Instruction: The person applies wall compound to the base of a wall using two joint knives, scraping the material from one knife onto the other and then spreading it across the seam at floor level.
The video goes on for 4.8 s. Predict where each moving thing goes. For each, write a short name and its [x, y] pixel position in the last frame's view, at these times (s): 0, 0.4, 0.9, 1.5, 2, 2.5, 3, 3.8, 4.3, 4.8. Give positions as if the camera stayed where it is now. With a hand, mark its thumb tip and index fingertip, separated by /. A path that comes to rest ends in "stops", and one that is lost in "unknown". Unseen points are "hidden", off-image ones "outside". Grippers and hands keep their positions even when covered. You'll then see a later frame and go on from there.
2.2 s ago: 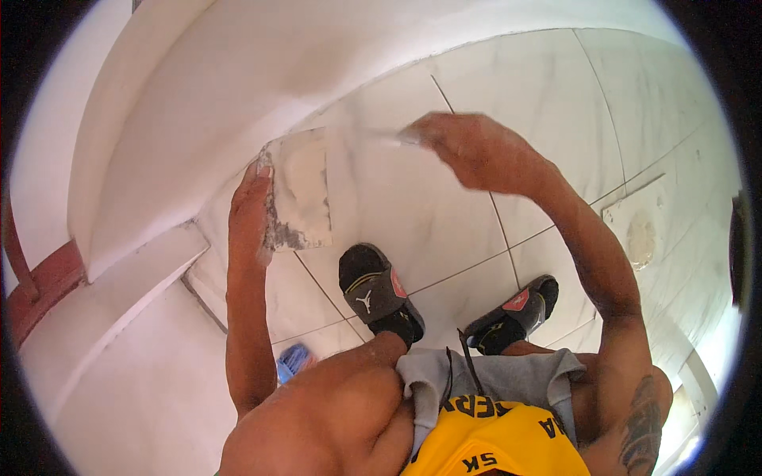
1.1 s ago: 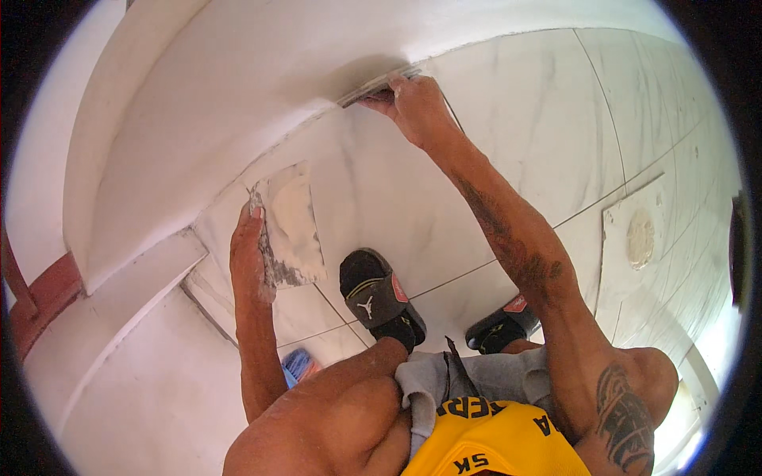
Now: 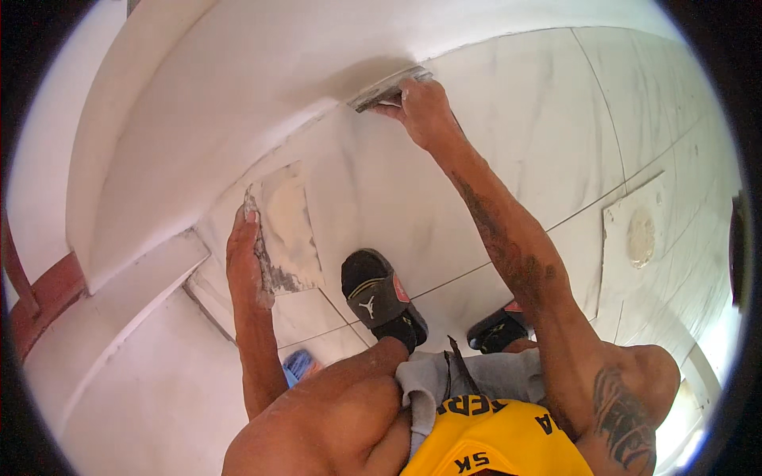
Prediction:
steel joint knife coated in compound: [286, 230] [285, 230] [299, 203] [320, 195] [317, 200] [312, 215] [311, 219] [312, 202] [330, 181] [309, 207]
dark steel joint knife: [388, 89] [368, 69] [439, 97] [377, 170] [408, 167] [435, 92] [427, 77] [450, 73] [431, 108] [397, 87]
left hand: [251, 214]/[254, 202] [248, 215]/[253, 203] [264, 183]/[273, 172] [302, 163]/[308, 150] [289, 173]/[294, 160] [284, 189]/[283, 179] [281, 196]/[281, 183] [285, 174]/[289, 162] [303, 153]/[302, 144] [274, 183]/[279, 171]
right hand: [401, 81]/[385, 84] [385, 52]/[366, 59] [486, 80]/[465, 84] [401, 200]/[364, 185] [424, 192]/[394, 181] [452, 90]/[443, 89] [444, 70]/[428, 69] [475, 79]/[467, 72] [435, 131]/[440, 109] [401, 80]/[391, 76]

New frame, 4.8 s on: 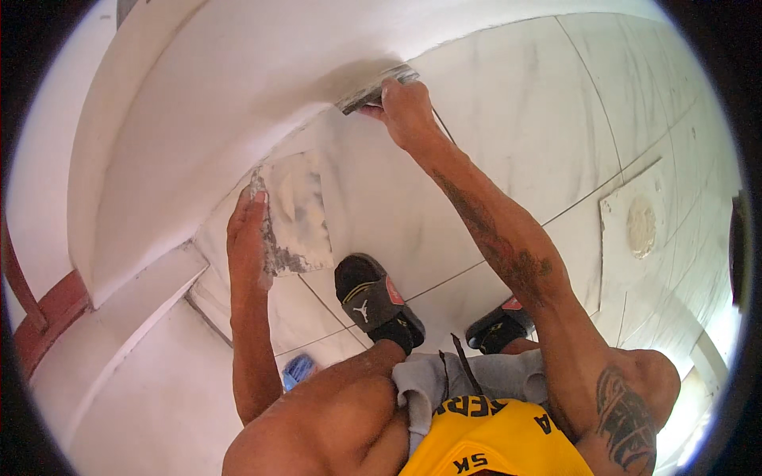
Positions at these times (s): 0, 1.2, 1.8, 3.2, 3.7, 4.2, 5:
steel joint knife coated in compound: [296, 214] [318, 191] [303, 186] [306, 228] [314, 224] stops
dark steel joint knife: [377, 90] [376, 149] [457, 108] [431, 38] [435, 68] [419, 50] [461, 49]
left hand: [261, 193]/[267, 181] [301, 146]/[307, 136] [273, 158]/[280, 149] [277, 202]/[282, 191] stops
right hand: [381, 83]/[371, 80] [394, 184]/[364, 167] [480, 120]/[473, 119] [460, 28]/[444, 27] [458, 55]/[438, 58] [427, 47]/[429, 42] [479, 41]/[463, 39]

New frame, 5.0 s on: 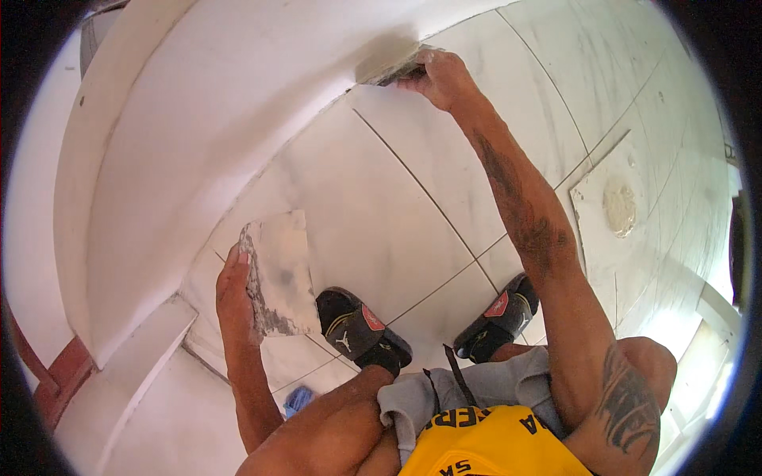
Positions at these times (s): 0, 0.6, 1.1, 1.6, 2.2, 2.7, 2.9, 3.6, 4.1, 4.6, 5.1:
steel joint knife coated in compound: [281, 275] [273, 274] [271, 275] [288, 254] [308, 161] [320, 208] [298, 214] [308, 215] [321, 204] [320, 192] [319, 255]
dark steel joint knife: [396, 68] [425, 57] [417, 47] [448, 37] [359, 224] [395, 209] [428, 140] [368, 153] [377, 229] [435, 143] [443, 70]
left hand: [242, 256]/[245, 242] [233, 255]/[237, 243] [236, 255]/[239, 243] [231, 238]/[234, 224] [292, 183]/[307, 170] [283, 186]/[301, 165] [263, 194]/[278, 169] [273, 185]/[282, 165] [289, 178]/[294, 165] [284, 173]/[292, 167] [285, 233]/[291, 220]
right hand: [412, 56]/[397, 56] [445, 49]/[434, 46] [428, 41]/[425, 38] [464, 32]/[450, 32] [408, 229]/[362, 199] [425, 231]/[382, 223] [470, 156]/[421, 143] [432, 158]/[392, 138] [428, 221]/[403, 218] [463, 144]/[449, 140] [454, 69]/[449, 68]

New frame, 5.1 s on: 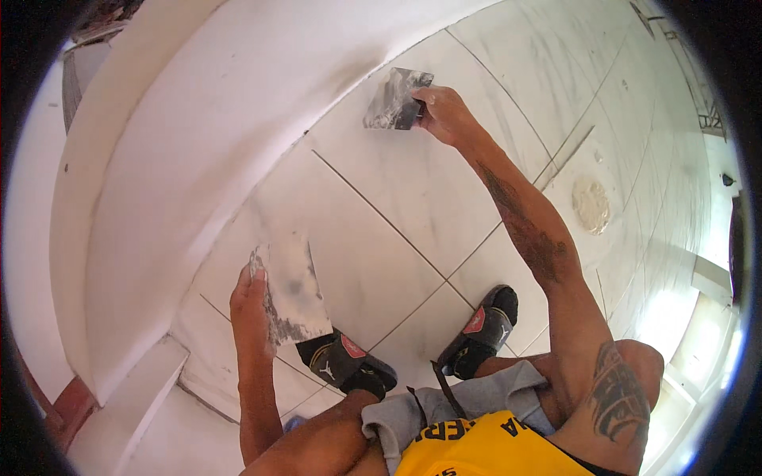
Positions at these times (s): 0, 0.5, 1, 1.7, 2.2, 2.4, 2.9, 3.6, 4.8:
steel joint knife coated in compound: [293, 290] [288, 304] [287, 307] [288, 311] [284, 313] [285, 313] [286, 316] [291, 314] [283, 317]
dark steel joint knife: [398, 100] [366, 85] [389, 98] [360, 78] [382, 97] [372, 92] [361, 77] [380, 75] [334, 80]
left hand: [259, 272]/[265, 259] [255, 288]/[259, 273] [252, 291]/[258, 274] [255, 293]/[262, 275] [253, 296]/[259, 277] [253, 296]/[259, 278] [254, 298]/[262, 281] [258, 297]/[264, 279] [250, 298]/[257, 279]
right hand: [408, 98]/[404, 98] [370, 98]/[374, 81] [399, 81]/[388, 87] [367, 67]/[363, 67] [395, 88]/[386, 86] [380, 91]/[375, 86] [376, 70]/[363, 69] [381, 75]/[382, 67] [356, 83]/[359, 73]

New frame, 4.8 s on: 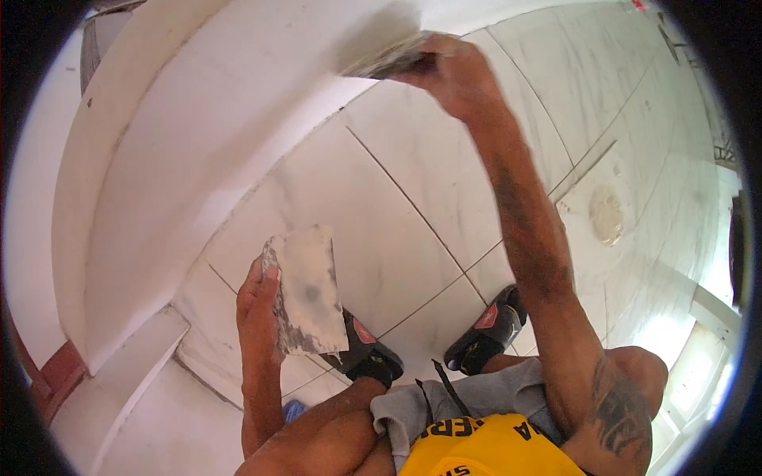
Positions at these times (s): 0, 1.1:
dark steel joint knife: [387, 57] [497, 274]
left hand: [275, 268]/[283, 249] [433, 218]/[441, 208]
right hand: [411, 62]/[412, 54] [517, 289]/[517, 260]

